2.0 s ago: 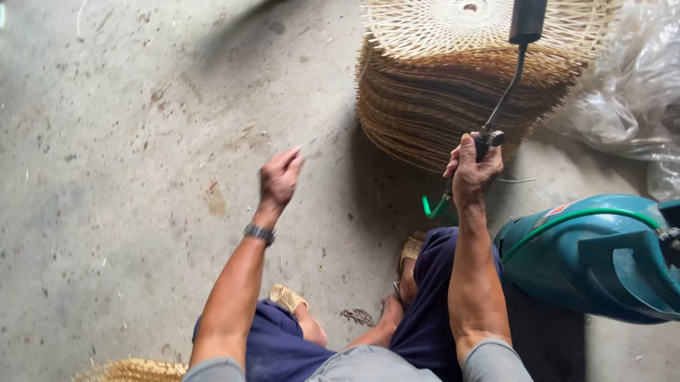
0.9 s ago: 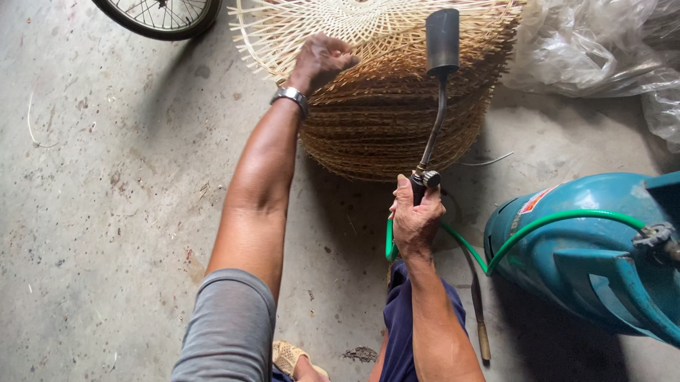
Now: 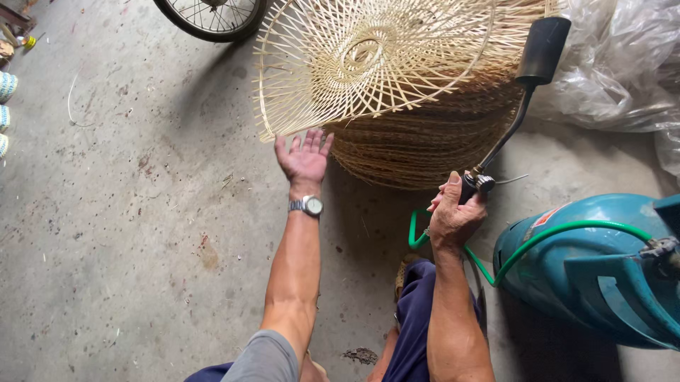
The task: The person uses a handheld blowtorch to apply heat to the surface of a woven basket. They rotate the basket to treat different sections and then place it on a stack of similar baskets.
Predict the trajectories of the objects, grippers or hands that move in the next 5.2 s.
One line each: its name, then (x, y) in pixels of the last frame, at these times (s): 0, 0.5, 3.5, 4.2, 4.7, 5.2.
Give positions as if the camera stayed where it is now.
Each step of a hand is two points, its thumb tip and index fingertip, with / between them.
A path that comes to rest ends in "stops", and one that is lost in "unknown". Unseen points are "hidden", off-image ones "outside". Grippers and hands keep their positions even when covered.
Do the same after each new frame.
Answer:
handheld gas blowtorch: (512, 127) (504, 130) (307, 219) (255, 216) (228, 211) (231, 209)
round woven bamboo basket: (362, 54) (344, 24) hidden outside outside outside
left hand: (276, 136)/(298, 136) (264, 23)/(255, 23) unknown
right hand: (454, 174)/(460, 174) (453, 176)/(456, 176) (312, 260)/(323, 263) (277, 257)/(289, 256) (262, 252)/(277, 243) (267, 251)/(285, 248)

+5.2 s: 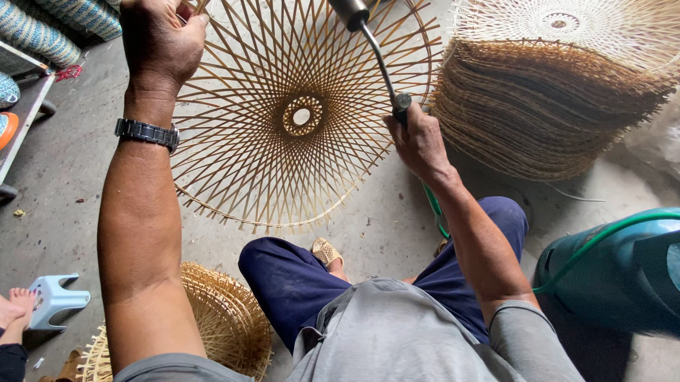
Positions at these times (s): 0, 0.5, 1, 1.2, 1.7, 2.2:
handheld gas blowtorch: (384, 70) (380, 101) (384, 86) (390, 106) (369, 94) (367, 60)
round woven bamboo basket: (302, 116) (293, 109) (293, 112) (298, 99) (315, 86) (327, 88)
left hand: (198, 21)/(193, 26) (185, 23)/(181, 11) (181, 31)/(174, 24) (182, 34)/(178, 29) (193, 45)/(190, 38) (213, 56)/(211, 50)
right hand: (388, 121)/(403, 125) (386, 148)/(395, 150) (385, 136)/(390, 141) (389, 157)/(392, 164) (378, 135)/(381, 148) (378, 109)/(381, 123)

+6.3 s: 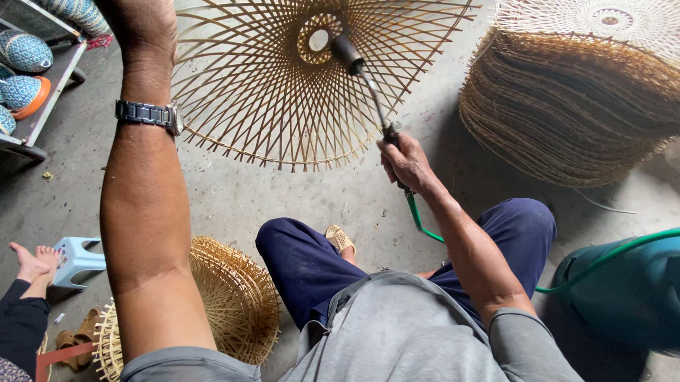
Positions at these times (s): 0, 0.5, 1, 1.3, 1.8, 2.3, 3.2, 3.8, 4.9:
handheld gas blowtorch: (377, 104) (393, 144) (433, 133) (439, 128) (460, 127) (437, 90) (445, 94) (515, 62) (411, 139)
round woven bamboo basket: hidden hidden hidden (323, 75) (322, 94) (325, 114) (335, 129) (325, 129) (375, 177)
right hand: (383, 140)/(388, 151) (396, 174)/(399, 182) (419, 161)/(421, 172) (425, 164)/(426, 174) (451, 166)/(452, 176) (432, 137)/(435, 145) (428, 142)/(429, 151) (491, 112)/(495, 113) (403, 177)/(408, 177)

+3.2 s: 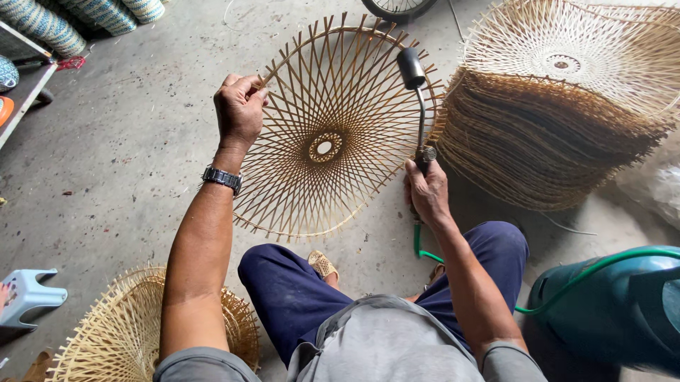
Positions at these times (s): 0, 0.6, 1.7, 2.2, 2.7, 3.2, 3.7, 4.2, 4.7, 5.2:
handheld gas blowtorch: (422, 119) (478, 95) (392, 160) (452, 140) (467, 146) (402, 147) (401, 150) (411, 131) (405, 132) (425, 119)
round woven bamboo basket: (324, 147) (317, 146) (358, 195) (356, 186) (361, 144) (350, 161) (347, 158) (314, 155) (326, 154) (313, 163)
left hand: (265, 89)/(264, 84) (277, 93)/(278, 80) (392, 220)/(382, 196) (380, 183)/(380, 181) (341, 102)/(336, 100) (308, 73)/(309, 58) (292, 54)/(292, 43) (246, 45)/(248, 38) (204, 31)/outside (174, 45)/(162, 12)
right hand: (408, 161)/(409, 169) (461, 136)/(464, 138) (385, 194)/(389, 194) (434, 180)/(437, 181) (445, 185)/(444, 187) (406, 191)/(409, 193) (412, 191)/(413, 192) (416, 173)/(420, 175) (411, 175)/(410, 180) (429, 153)/(434, 167)

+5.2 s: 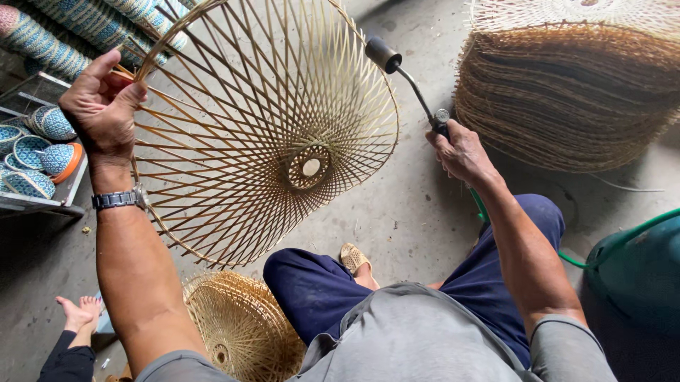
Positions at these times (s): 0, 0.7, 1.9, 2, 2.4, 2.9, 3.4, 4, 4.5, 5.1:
handheld gas blowtorch: (418, 93) (411, 100) (390, 118) (390, 128) (384, 137) (368, 147) (371, 148) (368, 143) (378, 131) (382, 153)
round woven bamboo basket: (309, 167) (291, 150) (288, 151) (289, 149) (289, 142) (296, 137) (306, 133) (311, 119) (307, 119) (300, 123)
left hand: (142, 87)/(121, 59) (93, 98)/(62, 75) (88, 96)/(55, 70) (88, 90)/(54, 64) (82, 88)/(46, 62) (105, 84)/(74, 60) (113, 80)/(85, 57) (128, 101)/(97, 84) (124, 125)/(91, 113) (111, 137)/(79, 127)
right hand: (428, 131)/(439, 144) (424, 136)/(433, 148) (410, 155)/(426, 157) (409, 160)/(424, 164) (413, 169)/(420, 174) (392, 179)/(399, 186) (390, 184)/(393, 194) (384, 181)/(390, 192) (388, 175)/(395, 187) (405, 190)/(413, 203)

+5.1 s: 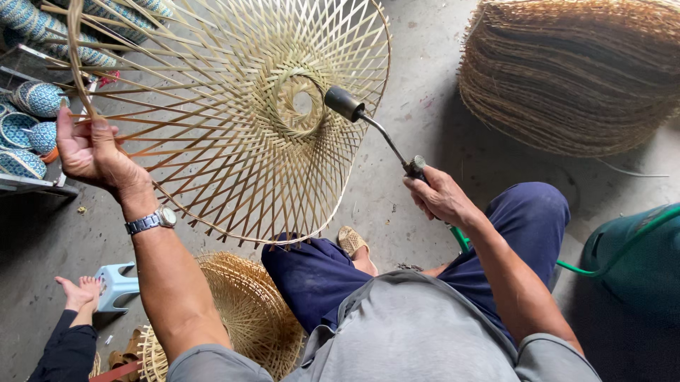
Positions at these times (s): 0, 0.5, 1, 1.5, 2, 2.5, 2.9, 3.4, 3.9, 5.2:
handheld gas blowtorch: (386, 136) (403, 133) (427, 110) (412, 97) (400, 150) (388, 167) (379, 140) (376, 137) (362, 123) (378, 165)
round woven bamboo basket: (300, 103) (297, 100) (293, 102) (286, 97) (285, 98) (262, 71) (261, 53) (290, 53) (310, 65) (275, 80)
left hand: (100, 118)/(66, 108) (92, 123)/(57, 113) (92, 125)/(56, 113) (83, 126)/(46, 114) (76, 129)/(45, 121) (35, 108)/(54, 119) (32, 99)/(46, 108) (83, 95)/(48, 89) (134, 107)/(102, 102) (106, 103)/(84, 99)
right hand: (408, 175)/(416, 188) (411, 174)/(416, 187) (431, 141)/(438, 156) (418, 127)/(425, 139) (414, 176)/(424, 187) (406, 195)/(419, 207) (402, 176)/(409, 187) (398, 172)/(403, 181) (386, 162)/(396, 170) (408, 210)/(419, 216)

